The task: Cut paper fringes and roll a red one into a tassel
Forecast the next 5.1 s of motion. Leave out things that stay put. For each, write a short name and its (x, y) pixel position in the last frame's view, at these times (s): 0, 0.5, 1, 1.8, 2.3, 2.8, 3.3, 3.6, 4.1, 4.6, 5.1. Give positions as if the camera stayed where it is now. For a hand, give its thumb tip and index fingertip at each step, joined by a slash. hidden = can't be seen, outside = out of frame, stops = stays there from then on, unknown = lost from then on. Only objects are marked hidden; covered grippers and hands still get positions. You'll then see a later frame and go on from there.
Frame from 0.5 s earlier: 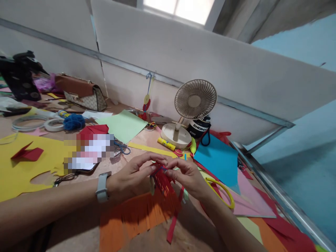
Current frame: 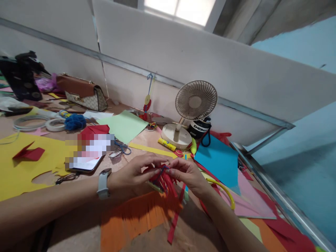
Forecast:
red paper fringe tassel: (165, 182) (163, 183) (160, 177) (162, 175) (161, 174) (161, 170) (164, 171) (162, 171) (165, 163) (173, 175) (176, 165)
light green paper disc with blue yarn: (154, 187) (156, 192) (155, 187) (155, 186) (155, 185) (156, 184) (156, 183) (157, 184) (161, 175) (174, 202) (174, 187)
left hand: (160, 171)/(173, 165) (160, 171)/(165, 170) (158, 164)/(163, 164) (160, 167)/(166, 169) (160, 166)/(162, 171) (159, 168)/(164, 165) (161, 166)/(162, 173) (159, 165)/(162, 171) (162, 171)/(168, 156) (158, 177)/(165, 166) (162, 172)/(170, 164)
right hand: (167, 170)/(169, 170) (165, 174)/(166, 175) (164, 170)/(159, 163) (166, 167)/(161, 169) (166, 167)/(161, 165) (168, 163)/(163, 166) (168, 164)/(164, 167) (168, 165)/(163, 166) (178, 158)/(173, 160) (191, 171)/(184, 171) (186, 161)/(180, 159)

